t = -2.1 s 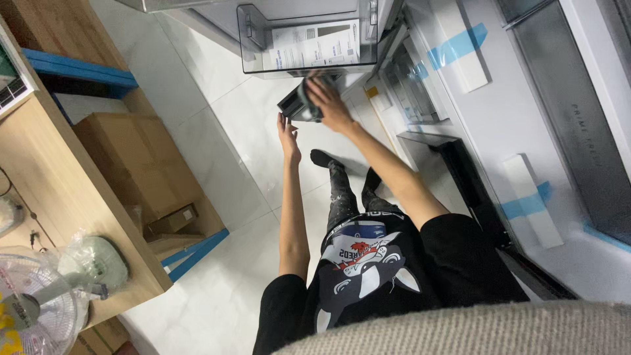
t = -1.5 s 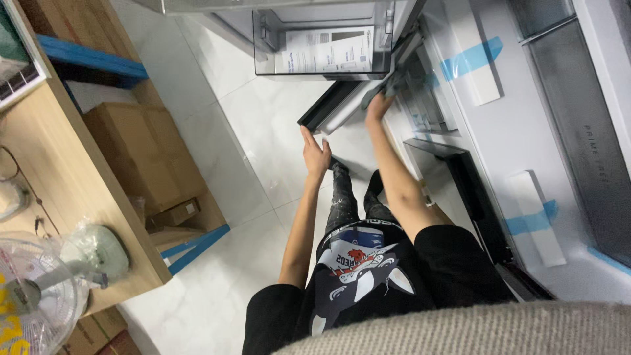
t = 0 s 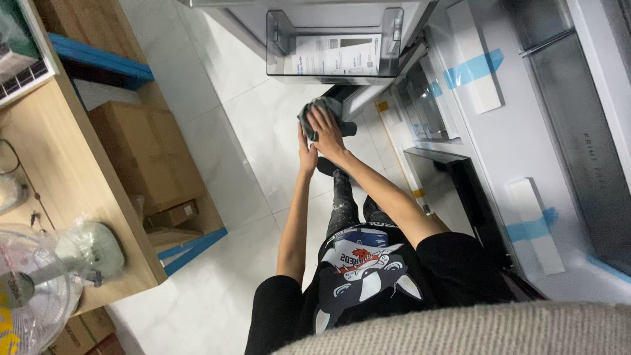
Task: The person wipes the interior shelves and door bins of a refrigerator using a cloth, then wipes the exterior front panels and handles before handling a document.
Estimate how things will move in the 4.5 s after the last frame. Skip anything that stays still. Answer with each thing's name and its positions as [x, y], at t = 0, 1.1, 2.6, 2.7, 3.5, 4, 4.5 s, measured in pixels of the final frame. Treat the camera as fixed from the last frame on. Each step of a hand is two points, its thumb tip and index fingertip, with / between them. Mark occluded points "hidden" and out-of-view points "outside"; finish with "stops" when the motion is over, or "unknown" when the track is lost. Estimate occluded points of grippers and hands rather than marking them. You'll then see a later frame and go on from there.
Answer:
grey cleaning cloth: [317, 114] [352, 116] [395, 103] [384, 114] [392, 103] [365, 118] [347, 137]
small black freezer door with white lining: [353, 100] [369, 104] [364, 110] [364, 110] [356, 111] [355, 109] [351, 106]
left hand: [315, 144]/[297, 120] [341, 161]/[325, 137] [346, 168]/[332, 139] [344, 167]/[329, 138] [335, 163]/[323, 132] [338, 168]/[327, 137] [322, 154]/[316, 124]
right hand: [313, 131]/[312, 108] [346, 132]/[351, 116] [405, 76]/[401, 73] [397, 90]/[391, 86] [407, 85]/[396, 79] [353, 123]/[367, 113] [345, 138]/[342, 136]

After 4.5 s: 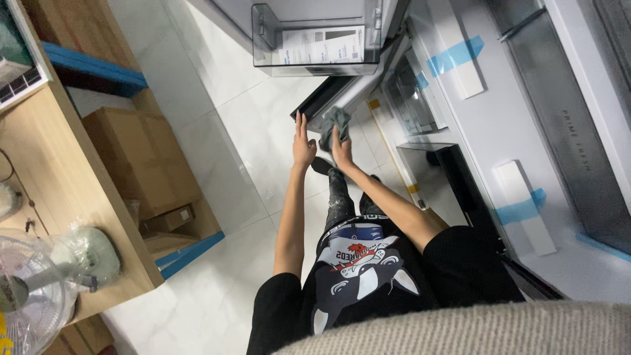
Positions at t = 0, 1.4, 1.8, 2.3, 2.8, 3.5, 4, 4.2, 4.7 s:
grey cleaning cloth: [334, 127] [346, 154] [354, 146] [332, 97] [348, 87] [343, 91] [376, 156] [401, 170] [445, 171]
small black freezer door with white lining: [337, 97] [345, 104] [345, 104] [346, 94] [332, 105] [319, 101] [336, 92] stops
left hand: [311, 145]/[303, 115] [332, 142]/[343, 142] [343, 134]/[351, 134] [311, 132]/[306, 121] [320, 147]/[302, 122] [296, 130]/[284, 100] [354, 147]/[349, 129] [388, 181]/[397, 162] [424, 170]/[445, 164]
right hand: [332, 127]/[329, 126] [346, 149]/[344, 146] [358, 143]/[350, 141] [327, 116]/[328, 101] [345, 103]/[340, 88] [350, 108]/[341, 88] [390, 146]/[383, 143] [400, 167]/[402, 163] [435, 181]/[446, 175]

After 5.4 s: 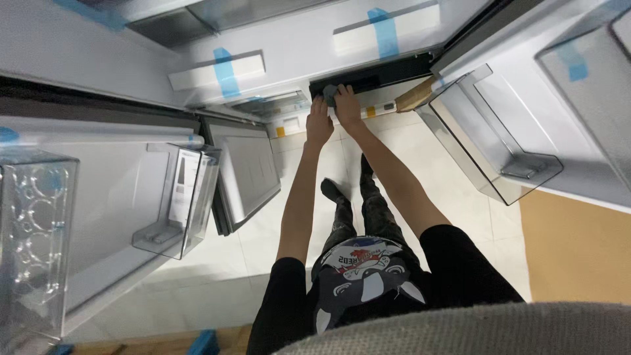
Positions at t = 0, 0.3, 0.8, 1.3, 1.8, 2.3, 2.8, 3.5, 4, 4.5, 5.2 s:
grey cleaning cloth: [331, 94] [332, 103] [366, 157] [432, 181] [418, 168] [412, 196] [429, 193] [457, 213] [544, 206] [402, 223] [325, 93]
small black freezer door with white lining: [373, 77] [373, 83] [386, 109] [408, 134] [405, 136] [406, 149] [414, 150] [430, 165] [434, 147] stops
large glossy black refrigerator door: [557, 108] [557, 108] [557, 108] [557, 108] [557, 108] [557, 108] [557, 108] [557, 108] [541, 166] [468, 182] [332, 51]
left hand: [330, 116]/[325, 94] [337, 127]/[327, 107] [371, 186]/[366, 168] [395, 200]/[404, 178] [400, 209]/[412, 185] [382, 208]/[398, 185] [397, 205]/[418, 188] [431, 202]/[448, 188] [465, 199]/[485, 187] [369, 215]/[368, 192] [319, 79]/[283, 50]
right hand: [338, 100]/[335, 94] [340, 110]/[336, 103] [372, 165]/[369, 153] [425, 183]/[435, 176] [407, 179]/[424, 169] [402, 202]/[414, 188] [423, 202]/[437, 188] [455, 216]/[471, 205] [534, 205]/[586, 184] [399, 228]/[420, 201] [314, 102]/[325, 62]

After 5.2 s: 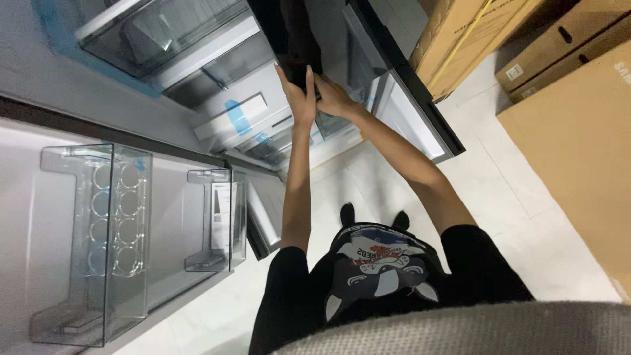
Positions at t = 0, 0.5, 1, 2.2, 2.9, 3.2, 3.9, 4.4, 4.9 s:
grey cleaning cloth: [317, 93] [311, 90] [333, 92] [429, 112] [449, 110] [483, 124] [464, 118] [416, 100] [438, 110]
small black freezer door with white lining: [414, 113] [414, 113] [414, 113] [414, 113] [414, 113] [437, 107] [439, 100] [447, 96] [447, 96]
large glossy black refrigerator door: [311, 44] [317, 56] [323, 62] outside stops
left hand: [308, 69]/[278, 63] [303, 69]/[268, 56] [314, 87]/[286, 84] [413, 162]/[415, 149] [442, 140]/[446, 119] [472, 127]/[473, 114] [442, 124]/[451, 109] [420, 95]/[416, 94] [441, 114]/[437, 105]
right hand: [311, 101]/[310, 71] [316, 97]/[316, 81] [339, 103]/[341, 85] [425, 130]/[426, 110] [441, 125]/[450, 101] [470, 139]/[478, 116] [461, 136]/[471, 110] [424, 127]/[423, 111] [454, 126]/[458, 119]

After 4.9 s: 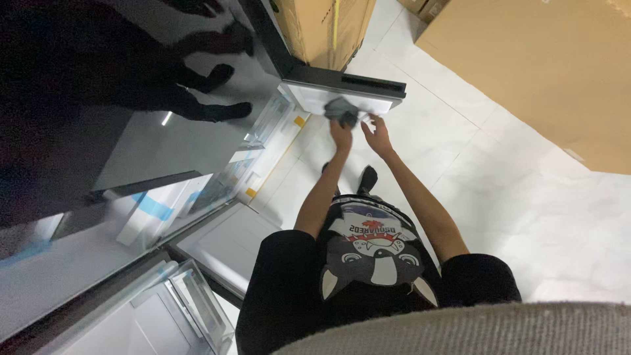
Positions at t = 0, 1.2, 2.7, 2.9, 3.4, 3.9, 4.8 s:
grey cleaning cloth: [341, 110] [367, 93] [317, 119] [289, 116] [283, 149] [310, 165] [346, 158]
small black freezer door with white lining: [343, 94] [344, 91] [306, 125] [283, 143] [271, 146] [294, 130] [316, 123]
left hand: [346, 114]/[339, 106] [348, 87]/[338, 70] [325, 165]/[320, 156] [292, 173]/[286, 168] [269, 177]/[264, 168] [313, 182]/[302, 173] [331, 162]/[314, 152]
right hand: [363, 122]/[364, 113] [370, 107]/[377, 96] [320, 117]/[318, 117] [293, 125]/[294, 113] [284, 154]/[285, 139] [313, 179]/[314, 160] [351, 164]/[348, 147]

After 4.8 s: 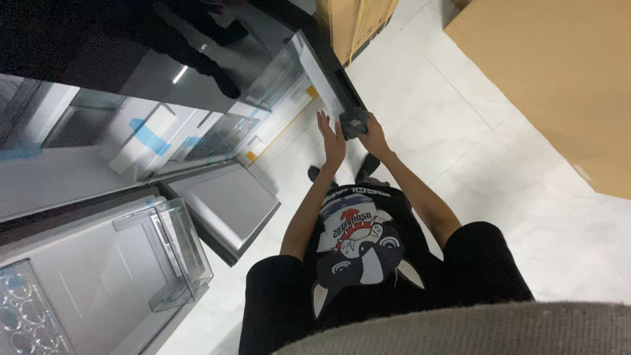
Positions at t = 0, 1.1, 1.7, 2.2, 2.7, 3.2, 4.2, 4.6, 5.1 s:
grey cleaning cloth: [354, 122] [348, 111] [376, 109] [320, 132] [276, 131] [259, 114] [245, 102] [225, 168] [213, 248]
small black freezer door with white lining: [330, 79] [328, 74] [330, 76] [302, 84] [287, 77] [291, 75] [296, 77] stops
left hand: [338, 121]/[323, 109] [344, 130]/[334, 116] [369, 122]/[354, 113] [303, 142]/[297, 145] [254, 128]/[251, 134] [240, 110]/[237, 109] [240, 106]/[227, 105] [217, 173]/[214, 171] [218, 256]/[208, 268]
right hand: [358, 129]/[358, 111] [350, 118]/[342, 100] [375, 110]/[375, 98] [308, 135]/[318, 122] [258, 124]/[271, 116] [247, 108]/[254, 107] [239, 106]/[246, 106] [220, 169]/[225, 169] [215, 251]/[204, 247]

